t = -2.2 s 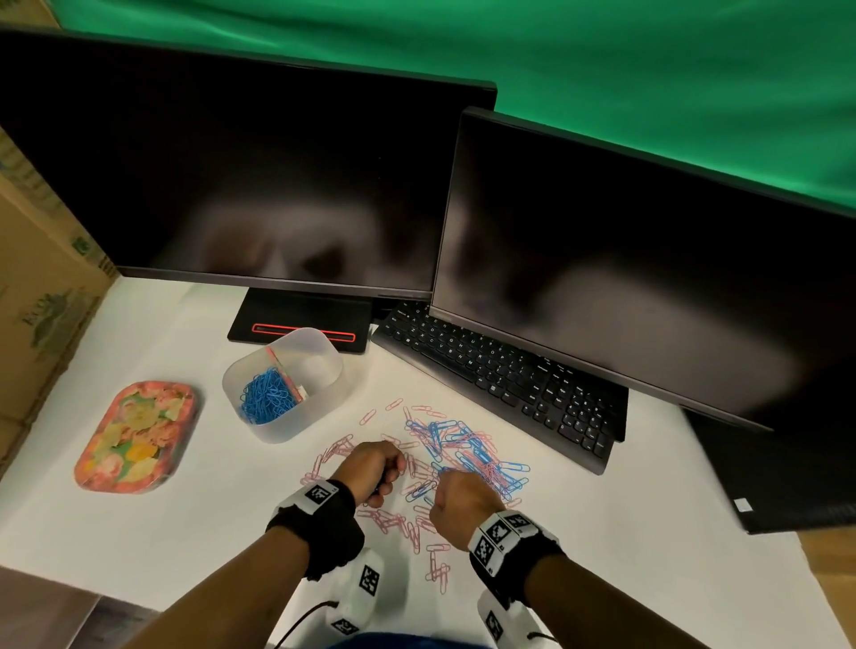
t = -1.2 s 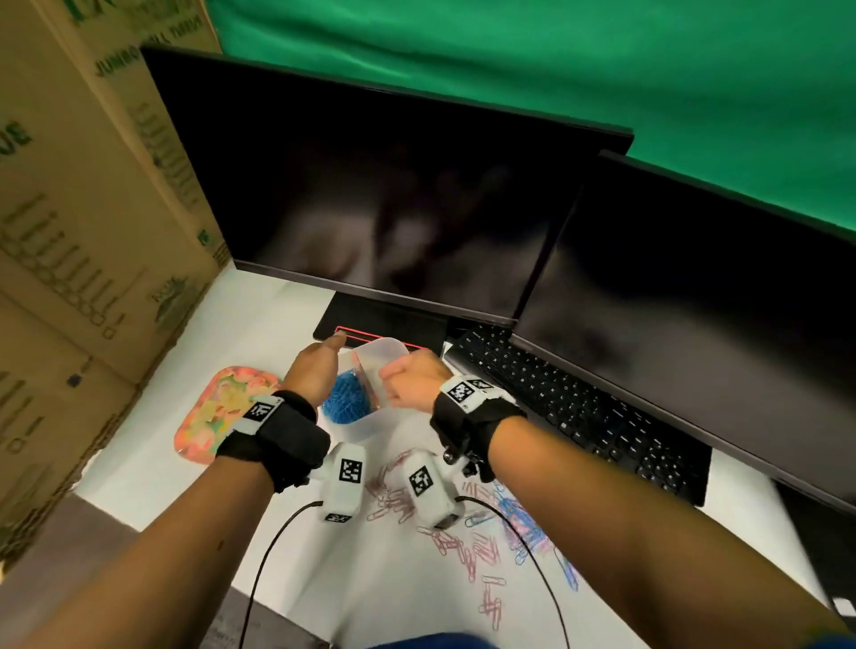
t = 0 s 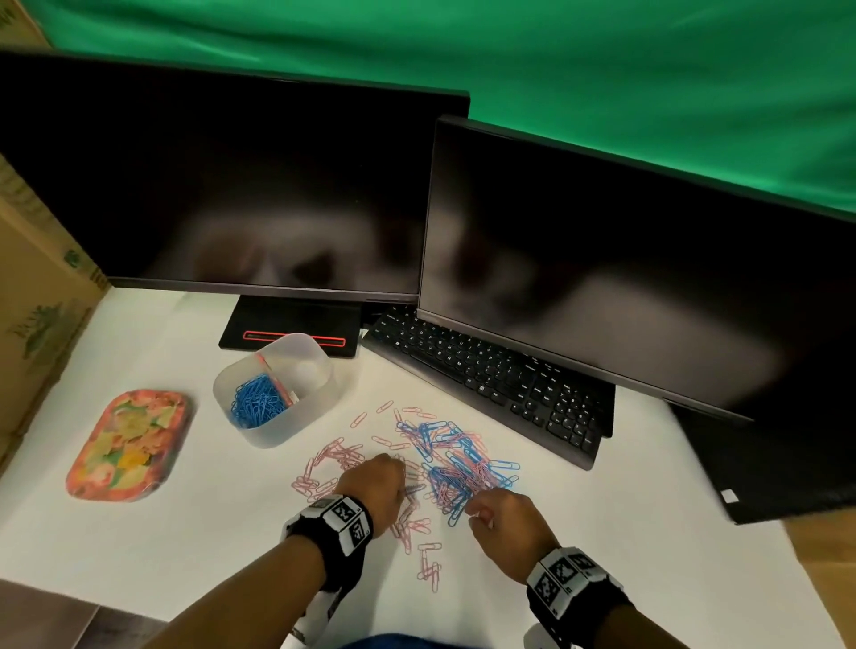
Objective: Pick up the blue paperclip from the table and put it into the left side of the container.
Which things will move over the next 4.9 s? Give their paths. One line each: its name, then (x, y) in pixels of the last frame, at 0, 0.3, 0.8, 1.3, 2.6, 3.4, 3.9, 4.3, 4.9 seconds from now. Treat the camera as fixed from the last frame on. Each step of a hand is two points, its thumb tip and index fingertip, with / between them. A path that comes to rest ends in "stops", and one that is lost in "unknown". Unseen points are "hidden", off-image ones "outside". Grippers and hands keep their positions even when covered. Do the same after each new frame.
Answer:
bunch of blue paperclips: hidden (403, 483) (386, 469) (398, 473) (396, 458) (364, 461) (283, 405) hidden hidden
left hand: (401, 484)/(398, 482) (392, 481)/(401, 477) (388, 462)/(399, 461) (399, 457)/(417, 456) (386, 466)/(401, 466) (366, 419)/(389, 440) (263, 373)/(296, 371) (230, 351)/(246, 364) (437, 469)/(449, 450)
right hand: (473, 516)/(463, 509) (480, 524)/(472, 513) (466, 537)/(449, 523) (467, 553)/(469, 544) (474, 500)/(464, 492) (448, 470)/(446, 479) (297, 386)/(279, 381) (445, 391)/(430, 389) (494, 480)/(490, 464)

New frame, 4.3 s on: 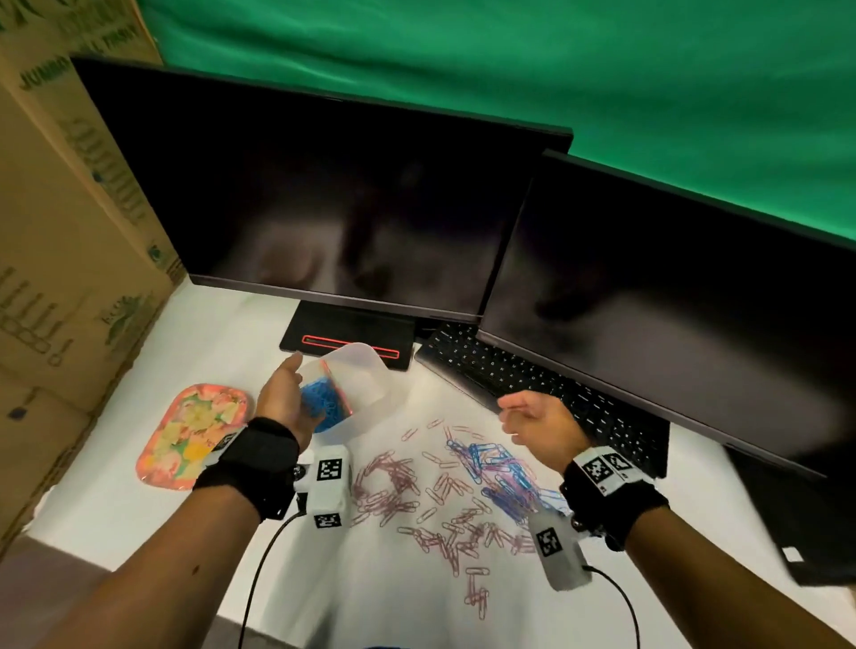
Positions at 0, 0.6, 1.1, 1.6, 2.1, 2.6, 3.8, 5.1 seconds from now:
bunch of blue paperclips: hidden hidden (483, 487) (471, 492) hidden hidden (473, 480) (440, 479)
bunch of blue paperclips: hidden hidden hidden (576, 518) (566, 527) (556, 534) (515, 487) hidden
left hand: (305, 356)/(314, 370) (491, 494)/(501, 475) (475, 494)/(480, 492) (478, 484)/(479, 477) (512, 524)/(518, 515) (494, 506)/(497, 512) (466, 491)/(468, 478) (427, 479)/(434, 487)
right hand: (508, 416)/(494, 413) (546, 511)/(541, 494) (563, 520)/(555, 526) (575, 515)/(567, 504) (576, 522)/(562, 527) (551, 531)/(554, 535) (510, 485)/(500, 477) (507, 474)/(502, 476)

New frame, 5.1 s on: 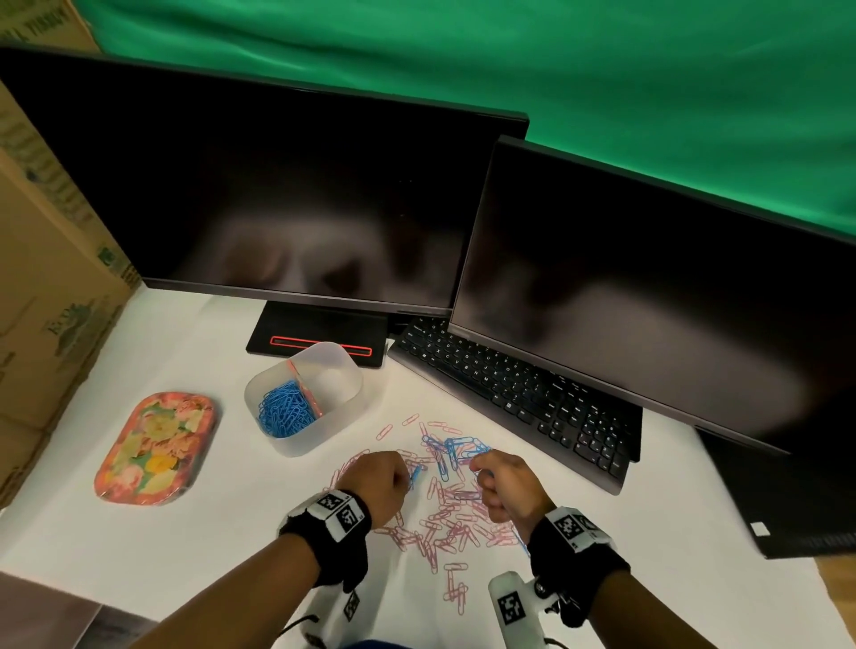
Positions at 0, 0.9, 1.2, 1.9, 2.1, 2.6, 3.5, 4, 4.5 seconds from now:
left hand: (399, 476)/(407, 484) (262, 406)/(272, 396) (302, 390)/(313, 381) (429, 462)/(446, 456) (429, 464)/(435, 466) (407, 439)/(419, 434) (427, 460)/(432, 460) (433, 431)/(450, 419) (457, 435)/(451, 432)
right hand: (479, 466)/(474, 468) (290, 376)/(295, 381) (414, 379)/(404, 389) (511, 477)/(512, 462) (497, 464)/(500, 453) (516, 471)/(511, 477) (494, 441)/(495, 441) (502, 463)/(490, 446) (500, 429)/(485, 437)

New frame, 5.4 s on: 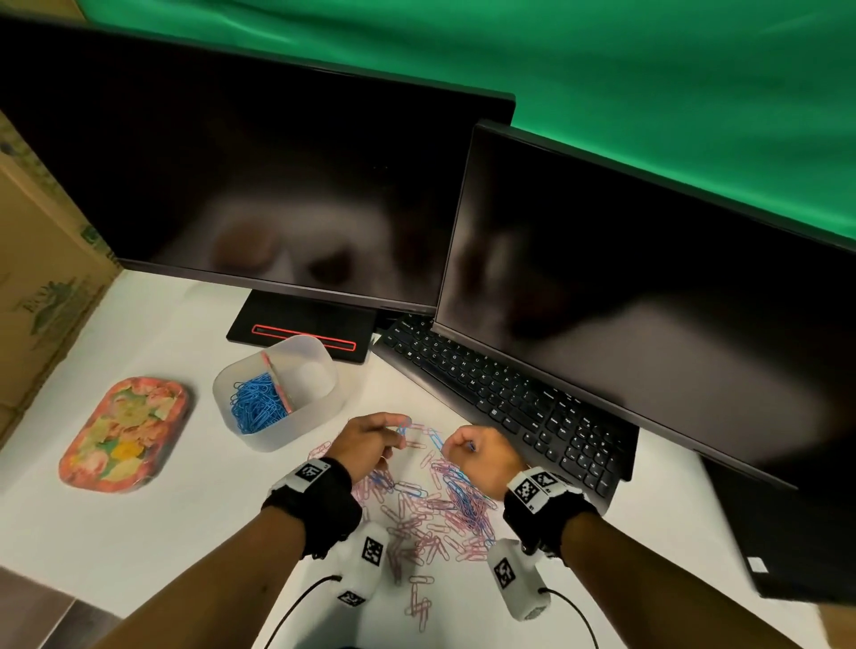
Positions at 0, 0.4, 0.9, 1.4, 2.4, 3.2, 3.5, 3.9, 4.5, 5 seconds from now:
bunch of blue paperclips: (400, 431) (369, 441) (294, 409) hidden hidden hidden hidden hidden hidden hidden
bunch of blue paperclips: hidden hidden hidden hidden hidden hidden (512, 494) (513, 503) (514, 516) (515, 528)
left hand: (395, 442)/(410, 427) (357, 406)/(388, 417) (268, 375)/(305, 379) (255, 362)/(256, 356) (364, 478)/(369, 479) (377, 462)/(391, 452) (438, 462)/(447, 465) (447, 475)/(460, 465) (439, 464)/(459, 461) (452, 472)/(453, 478)
right hand: (447, 450)/(443, 457) (380, 427)/(367, 428) (406, 384)/(381, 368) (460, 465)/(446, 464) (426, 492)/(427, 482) (429, 478)/(420, 473) (514, 480)/(507, 475) (509, 522)/(508, 524) (506, 537)/(494, 538) (498, 503)/(495, 507)

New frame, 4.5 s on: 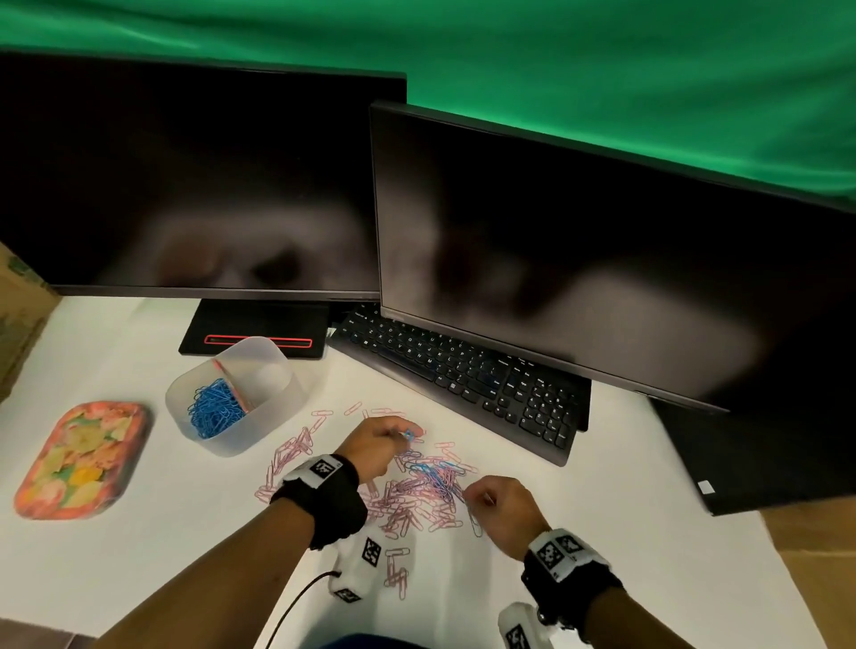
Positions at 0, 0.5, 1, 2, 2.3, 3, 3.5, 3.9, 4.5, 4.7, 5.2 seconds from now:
bunch of blue paperclips: (407, 435) (405, 446) (388, 449) (351, 456) (273, 441) hidden hidden hidden hidden hidden hidden
bunch of blue paperclips: (479, 479) (480, 489) (461, 478) (421, 452) (346, 431) hidden hidden hidden hidden hidden hidden
left hand: (402, 442)/(421, 436) (416, 447)/(418, 452) (398, 464)/(404, 467) (360, 446)/(374, 439) (277, 407)/(280, 418) (167, 375)/(185, 370) (354, 461)/(366, 460) (392, 446)/(402, 438) (378, 452)/(384, 450) (366, 453)/(374, 445) (395, 454)/(395, 445)
right hand: (474, 500)/(462, 502) (463, 469)/(459, 473) (440, 465)/(437, 461) (403, 436)/(407, 437) (331, 417)/(321, 412) (246, 379)/(230, 377) (439, 460)/(428, 469) (427, 478)/(424, 479) (441, 481)/(442, 486) (451, 498)/(456, 509) (431, 481)/(423, 469)

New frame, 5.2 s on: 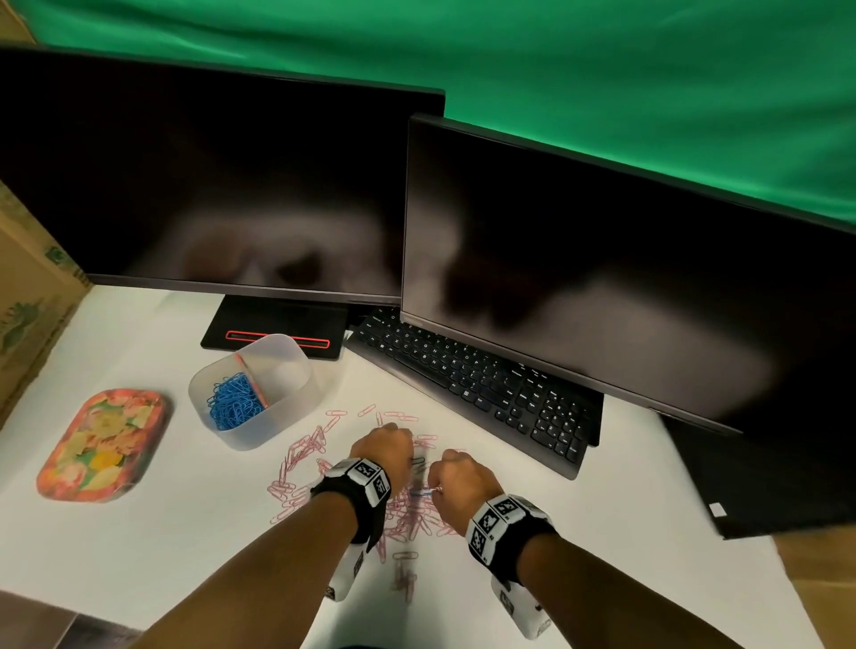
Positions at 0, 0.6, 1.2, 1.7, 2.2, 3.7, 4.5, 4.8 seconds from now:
bunch of blue paperclips: hidden (388, 444) (387, 448) (384, 454) (389, 454) hidden hidden (408, 467)
bunch of blue paperclips: hidden hidden hidden hidden hidden (477, 510) (493, 470) (496, 489)
left hand: (407, 457)/(406, 448) (381, 450)/(398, 436) (385, 456)/(396, 447) (376, 466)/(396, 444) (382, 468)/(400, 444) (422, 475)/(428, 472) (416, 464)/(429, 462) (414, 455)/(420, 463)
right hand: (441, 486)/(433, 474) (438, 490)/(419, 477) (444, 491)/(424, 480) (441, 493)/(426, 478) (438, 496)/(419, 486) (489, 513)/(488, 516) (487, 485)/(480, 472) (486, 463)/(482, 478)

